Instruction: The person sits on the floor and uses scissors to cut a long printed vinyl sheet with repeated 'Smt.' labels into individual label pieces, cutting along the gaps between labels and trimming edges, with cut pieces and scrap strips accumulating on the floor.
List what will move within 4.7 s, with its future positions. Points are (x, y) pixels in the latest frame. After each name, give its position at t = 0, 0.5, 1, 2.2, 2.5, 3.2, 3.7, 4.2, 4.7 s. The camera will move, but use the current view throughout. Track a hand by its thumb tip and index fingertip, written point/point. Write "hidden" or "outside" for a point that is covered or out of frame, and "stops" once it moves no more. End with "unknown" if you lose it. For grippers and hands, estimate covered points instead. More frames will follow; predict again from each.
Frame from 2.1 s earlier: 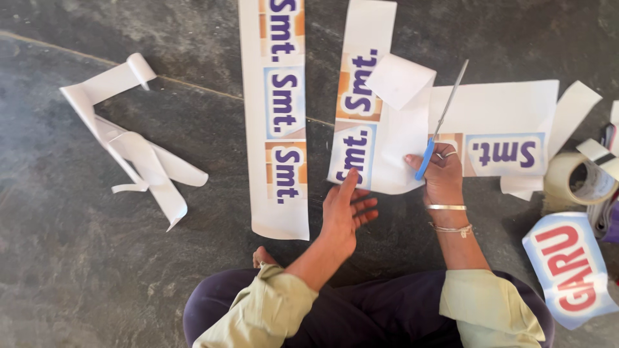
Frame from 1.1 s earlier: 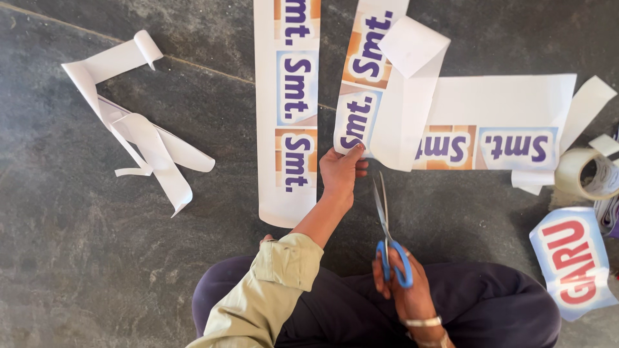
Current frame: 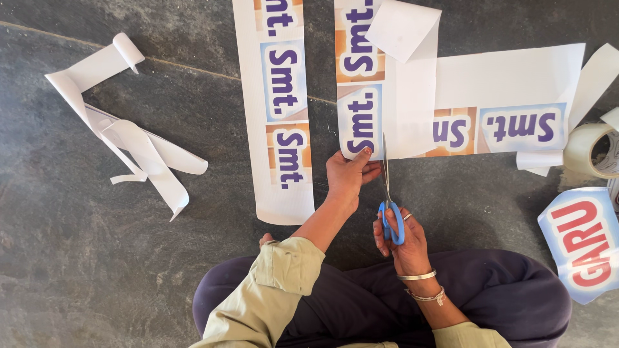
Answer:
blue-handled scissors: (389, 199) (388, 199) (389, 199) (387, 197) (390, 192) (389, 191) (391, 183) (392, 179) (395, 174)
left hand: (368, 149)/(368, 149) (368, 149)/(368, 149) (368, 149)/(370, 150) (366, 150)/(368, 152) (371, 152)/(373, 156) (369, 151)/(371, 155) (373, 154)/(373, 159) stops
right hand: (392, 209)/(382, 217) (392, 210)/(382, 218) (392, 209)/(383, 218) (390, 207)/(383, 215) (393, 202)/(386, 210) (392, 202)/(384, 211) (395, 192)/(386, 201) (396, 188)/(387, 197) (397, 183)/(389, 192)

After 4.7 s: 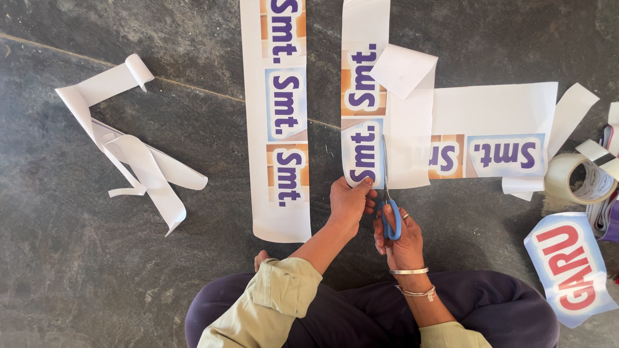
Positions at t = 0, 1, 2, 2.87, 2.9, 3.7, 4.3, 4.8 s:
blue-handled scissors: (388, 197) (389, 185) (388, 185) (408, 146) (407, 146) (411, 150) (413, 150) (459, 143)
vinyl sheet with orange 'Smt.' label: (368, 104) (368, 106) (371, 105) (393, 108) (386, 108) (353, 137) (359, 140) (341, 121)
left hand: (370, 179)/(369, 183) (372, 181)/(372, 187) (365, 173)/(366, 176) (359, 172)/(360, 169) (360, 175)/(361, 171) (343, 168)/(341, 143) (356, 148)/(326, 140) (329, 144)/(330, 143)
right hand: (390, 206)/(383, 215) (391, 193)/(388, 202) (393, 194)/(384, 202) (403, 173)/(423, 159) (402, 174)/(420, 159) (397, 179)/(416, 168) (403, 173)/(418, 165) (432, 166)/(449, 159)

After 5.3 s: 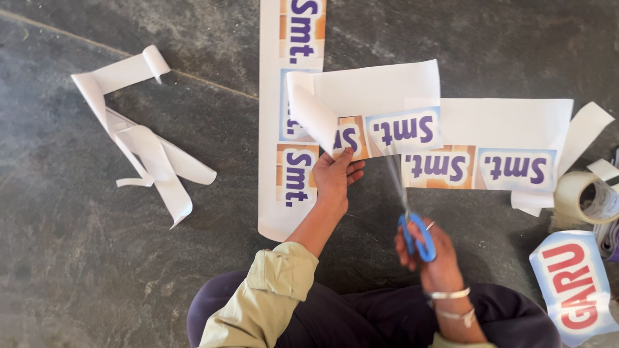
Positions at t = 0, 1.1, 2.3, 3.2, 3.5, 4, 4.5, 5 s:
blue-handled scissors: (406, 210) (383, 202) (383, 203) (386, 199) (386, 198) stops
vinyl sheet with orange 'Smt.' label: (348, 128) (355, 139) (356, 138) (363, 141) stops
left hand: (351, 149)/(352, 149) (353, 157)/(355, 160) (353, 156)/(356, 158) (358, 160)/(359, 164) stops
right hand: (412, 224)/(403, 230) (387, 212)/(381, 220) (386, 214)/(380, 221) (389, 209)/(382, 218) (390, 209)/(383, 218) (390, 205)/(384, 214) stops

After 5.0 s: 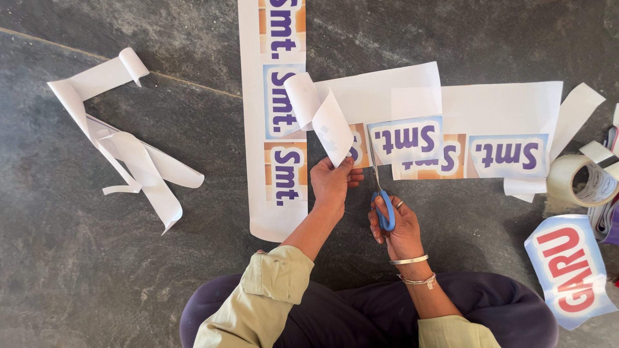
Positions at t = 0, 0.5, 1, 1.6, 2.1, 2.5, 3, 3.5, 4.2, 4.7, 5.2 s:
blue-handled scissors: (379, 188) (379, 187) (379, 186) (378, 190) (395, 185) (379, 189) (387, 188) (428, 160) (377, 146) (384, 135) (427, 116)
vinyl sheet with orange 'Smt.' label: (355, 137) (357, 137) (359, 139) (353, 134) (350, 135) (354, 133) (343, 127) (326, 135) (362, 165) (368, 171) (350, 120)
blue 'Smt.' label piece: hidden hidden hidden hidden hidden (395, 142) (388, 137) (388, 138) (401, 211) (398, 204) (389, 187)
curled white vinyl scrap strip: hidden hidden hidden hidden hidden (367, 90) (360, 84) (356, 87) (386, 123) (388, 125) (382, 114)
left hand: (350, 157)/(352, 161) (350, 158)/(352, 161) (351, 159)/(353, 162) (343, 149)/(345, 153) (339, 151)/(341, 153) (342, 151)/(344, 154) (334, 144)/(333, 144) (379, 184)/(379, 144) (386, 213)/(387, 182) (384, 232)/(385, 191) (357, 164)/(344, 125)
right hand: (381, 197)/(376, 206) (382, 196)/(377, 206) (380, 197)/(377, 205) (383, 200)/(376, 210) (393, 196)/(395, 203) (384, 199)/(379, 209) (386, 202)/(389, 203) (420, 182)/(433, 175) (386, 167)/(395, 142) (383, 158)/(394, 144) (429, 145)/(447, 135)

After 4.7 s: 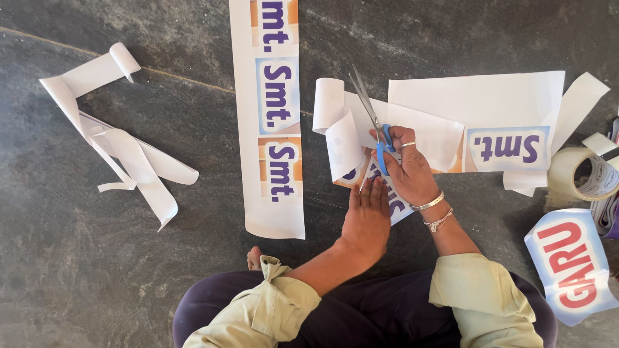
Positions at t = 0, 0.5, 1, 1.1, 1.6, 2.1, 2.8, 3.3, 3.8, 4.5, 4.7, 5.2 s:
blue-handled scissors: (378, 128) (422, 108) (422, 115) (429, 115) (419, 113) (419, 115) (408, 115) (409, 149) (388, 172) (382, 155) (381, 154) (383, 160)
vinyl sheet with orange 'Smt.' label: (352, 164) (330, 111) (333, 115) (338, 110) (330, 108) (350, 90) (334, 72) stops
blue 'Smt.' label piece: (392, 198) (380, 181) (388, 187) (383, 184) (380, 170) (380, 170) (385, 170) (349, 153) (348, 149) (352, 154) (353, 155) (344, 153)
curled white vinyl scrap strip: (382, 118) (376, 107) (379, 109) (384, 108) (382, 106) (388, 92) (383, 89) (384, 97) stops
left hand: (379, 227)/(380, 185) (351, 158)/(337, 118) (377, 186)/(374, 148) (364, 174)/(367, 135) (347, 146)/(313, 142) (359, 144)/(336, 124) (373, 167)/(359, 154) (335, 133)/(333, 130) (328, 131)/(327, 130) (340, 140)/(338, 140) (341, 140)/(338, 139) (331, 135)/(329, 134)
right hand: (377, 152)/(388, 137) (425, 137)/(442, 128) (416, 129)/(419, 130) (421, 129)/(424, 131) (411, 135)/(421, 129) (406, 140)/(415, 131) (403, 135)/(403, 130) (416, 161)/(408, 171) (402, 179)/(388, 198) (389, 163)/(383, 175) (390, 163)/(383, 174) (389, 168)/(384, 182)

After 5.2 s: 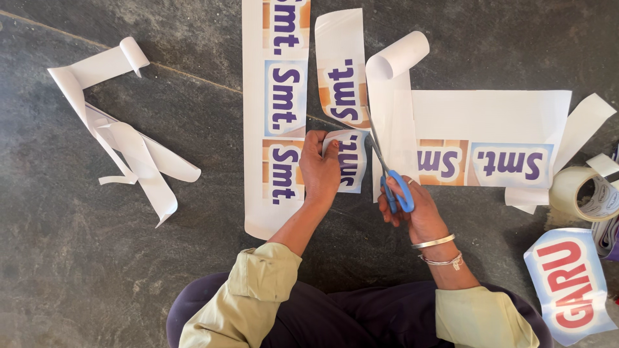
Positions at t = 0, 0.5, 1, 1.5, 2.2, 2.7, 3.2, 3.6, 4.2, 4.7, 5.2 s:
blue-handled scissors: (385, 169) (382, 172) (454, 164) (417, 125) (422, 123) (403, 120) (390, 119) (401, 121) (411, 120) (434, 110) (430, 124)
vinyl sheet with orange 'Smt.' label: (342, 79) (342, 79) (342, 79) (360, 92) (354, 90) (354, 91) (354, 91) (354, 91) (363, 95) (319, 142) (329, 134)
blue 'Smt.' label piece: (347, 160) (354, 170) (355, 181) (360, 191) (358, 189) (430, 159) (582, 255) (562, 251) stops
curled white vinyl scrap strip: (392, 110) (392, 110) (392, 110) (396, 123) (398, 123) (408, 107) (423, 105) (408, 100) (395, 124) (384, 127) (385, 129)
left hand: (335, 141)/(333, 140) (352, 147)/(341, 144) (351, 157)/(350, 136) (360, 169)/(370, 139) (363, 171)/(368, 127) (404, 179)/(421, 158) (574, 260)/(595, 213) (469, 200)/(479, 185) (348, 121)/(318, 102) (338, 169)/(329, 156) (354, 151)/(348, 151)
right hand: (391, 178)/(386, 192) (391, 179)/(390, 192) (465, 185)/(449, 182) (404, 147)/(406, 137) (409, 145)/(410, 133) (397, 151)/(402, 134) (390, 147)/(400, 133) (402, 149)/(398, 135) (400, 139)/(405, 133) (416, 137)/(428, 125) (415, 144)/(428, 137)

